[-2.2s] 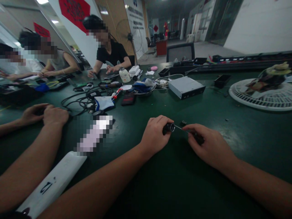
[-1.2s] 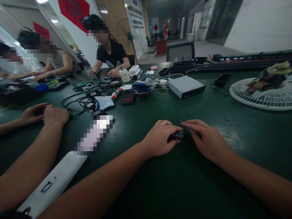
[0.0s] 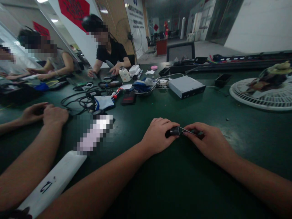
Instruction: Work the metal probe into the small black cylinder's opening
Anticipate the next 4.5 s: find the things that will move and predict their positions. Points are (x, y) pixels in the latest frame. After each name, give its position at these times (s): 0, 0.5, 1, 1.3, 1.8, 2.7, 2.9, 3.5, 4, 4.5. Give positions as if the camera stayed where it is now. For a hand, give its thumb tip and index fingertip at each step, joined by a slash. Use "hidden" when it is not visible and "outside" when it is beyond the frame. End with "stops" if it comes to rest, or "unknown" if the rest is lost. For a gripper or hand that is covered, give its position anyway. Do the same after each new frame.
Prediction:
small black cylinder: (174, 131) (176, 137) (177, 136) (168, 127) stops
small black cap: (182, 132) (184, 138) (185, 137) hidden hidden hidden hidden hidden hidden hidden
left hand: (178, 136)/(180, 127) (180, 142)/(185, 133) (182, 142)/(186, 132) (170, 130)/(172, 124) (170, 131)/(173, 126) (169, 132)/(172, 127) (169, 131)/(172, 127) (170, 133)/(173, 128) (169, 132)/(173, 127) (170, 131)/(172, 126)

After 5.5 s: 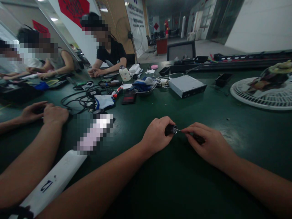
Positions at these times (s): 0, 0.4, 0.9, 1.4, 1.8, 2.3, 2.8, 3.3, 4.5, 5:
small black cylinder: (171, 130) (171, 129) (172, 130) (169, 124) (167, 119) (176, 131) (176, 134) (176, 135) (173, 126) (168, 125)
metal probe with dark handle: (188, 133) (189, 134) (189, 133) (189, 133) (188, 139) (195, 132) (194, 136) (193, 141) (192, 132) (189, 131)
small black cap: hidden hidden hidden (183, 139) (183, 136) (184, 131) (185, 134) (184, 135) hidden hidden
left hand: (171, 132)/(174, 127) (171, 132)/(174, 127) (170, 131)/(176, 127) (170, 128)/(174, 119) (171, 122)/(170, 112) (179, 137)/(178, 126) (183, 141)/(181, 132) (182, 141)/(181, 133) (177, 131)/(174, 123) (168, 128)/(171, 123)
right hand: (189, 136)/(182, 132) (188, 137)/(184, 134) (189, 138)/(182, 134) (187, 137)/(184, 131) (185, 140)/(182, 137) (189, 133)/(184, 130) (188, 137)/(186, 133) (188, 141)/(186, 133) (189, 135)/(189, 129) (188, 134)/(182, 131)

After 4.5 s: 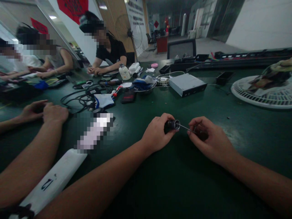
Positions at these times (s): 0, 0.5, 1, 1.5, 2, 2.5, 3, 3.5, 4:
left hand: (177, 130)/(174, 122) (168, 127)/(170, 122) (169, 129)/(172, 124) stops
right hand: (189, 134)/(189, 127) (188, 133)/(182, 130) (188, 134)/(182, 130) (188, 137)/(180, 133) (189, 135)/(182, 131) (189, 134)/(184, 132) stops

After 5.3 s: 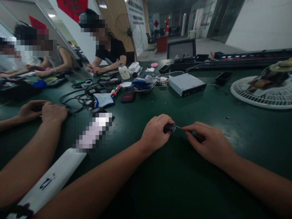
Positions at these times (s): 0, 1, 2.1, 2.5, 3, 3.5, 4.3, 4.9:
small black cylinder: (170, 128) (171, 128) (168, 124) (168, 125) (175, 133) (175, 133) (176, 136) (168, 126)
metal probe with dark handle: (189, 131) (188, 132) (187, 142) (188, 142) (194, 134) (193, 135) (191, 135) (189, 130)
small black cap: hidden hidden (178, 137) (181, 138) (184, 133) (183, 134) (183, 137) hidden
left hand: (168, 130)/(172, 126) (169, 131)/(174, 127) (168, 127)/(169, 122) (169, 129)/(171, 123) (177, 137)/(181, 132) (179, 137)/(182, 129) (181, 141)/(185, 134) (169, 129)/(171, 124)
right hand: (189, 135)/(182, 131) (188, 136)/(180, 132) (184, 142)/(177, 138) (185, 143)/(181, 140) (187, 135)/(183, 133) (187, 136)/(185, 134) (186, 137)/(188, 134) (188, 133)/(182, 130)

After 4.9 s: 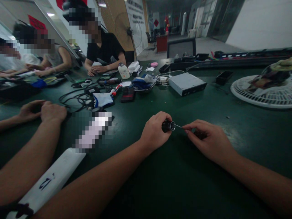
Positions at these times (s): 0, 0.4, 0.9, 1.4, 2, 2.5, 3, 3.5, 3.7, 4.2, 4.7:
small black cylinder: (168, 126) (169, 126) (170, 128) (170, 127) (170, 127) (171, 128) (164, 118) (169, 124) (174, 132) (175, 135) (175, 131)
small black cap: hidden hidden hidden hidden hidden (187, 143) (184, 138) (183, 133) (183, 131) (185, 136) (185, 131)
left hand: (169, 128)/(171, 123) (168, 128)/(171, 124) (169, 129)/(173, 126) (169, 129)/(173, 126) (169, 129)/(172, 125) (170, 130)/(174, 126) (168, 121)/(165, 114) (173, 128)/(173, 120) (178, 136)/(180, 129) (182, 141)/(185, 132) (178, 136)/(183, 129)
right hand: (188, 133)/(182, 130) (188, 136)/(181, 134) (188, 137)/(181, 134) (187, 136)/(181, 133) (187, 137)/(180, 135) (188, 136)/(180, 132) (182, 142)/(182, 137) (185, 136)/(182, 130) (187, 133)/(186, 130) (186, 135)/(184, 135) (187, 134)/(186, 129)

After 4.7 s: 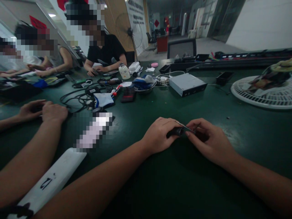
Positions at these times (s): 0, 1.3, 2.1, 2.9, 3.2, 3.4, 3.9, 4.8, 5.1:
small black cylinder: (176, 131) (170, 127) stops
left hand: (178, 136)/(183, 129) (170, 129)/(173, 126) (169, 128)/(173, 125) (170, 129)/(174, 127) (169, 128)/(173, 125) (169, 129)/(173, 127) (170, 130)/(174, 128) (168, 127)/(172, 123) (170, 131)/(174, 126)
right hand: (187, 134)/(186, 129) (188, 134)/(183, 130) (188, 136)/(181, 133) (189, 133)/(183, 130) (188, 135)/(182, 133) (188, 134)/(182, 130) (188, 136)/(181, 132) (188, 134)/(182, 132) (188, 134)/(182, 130)

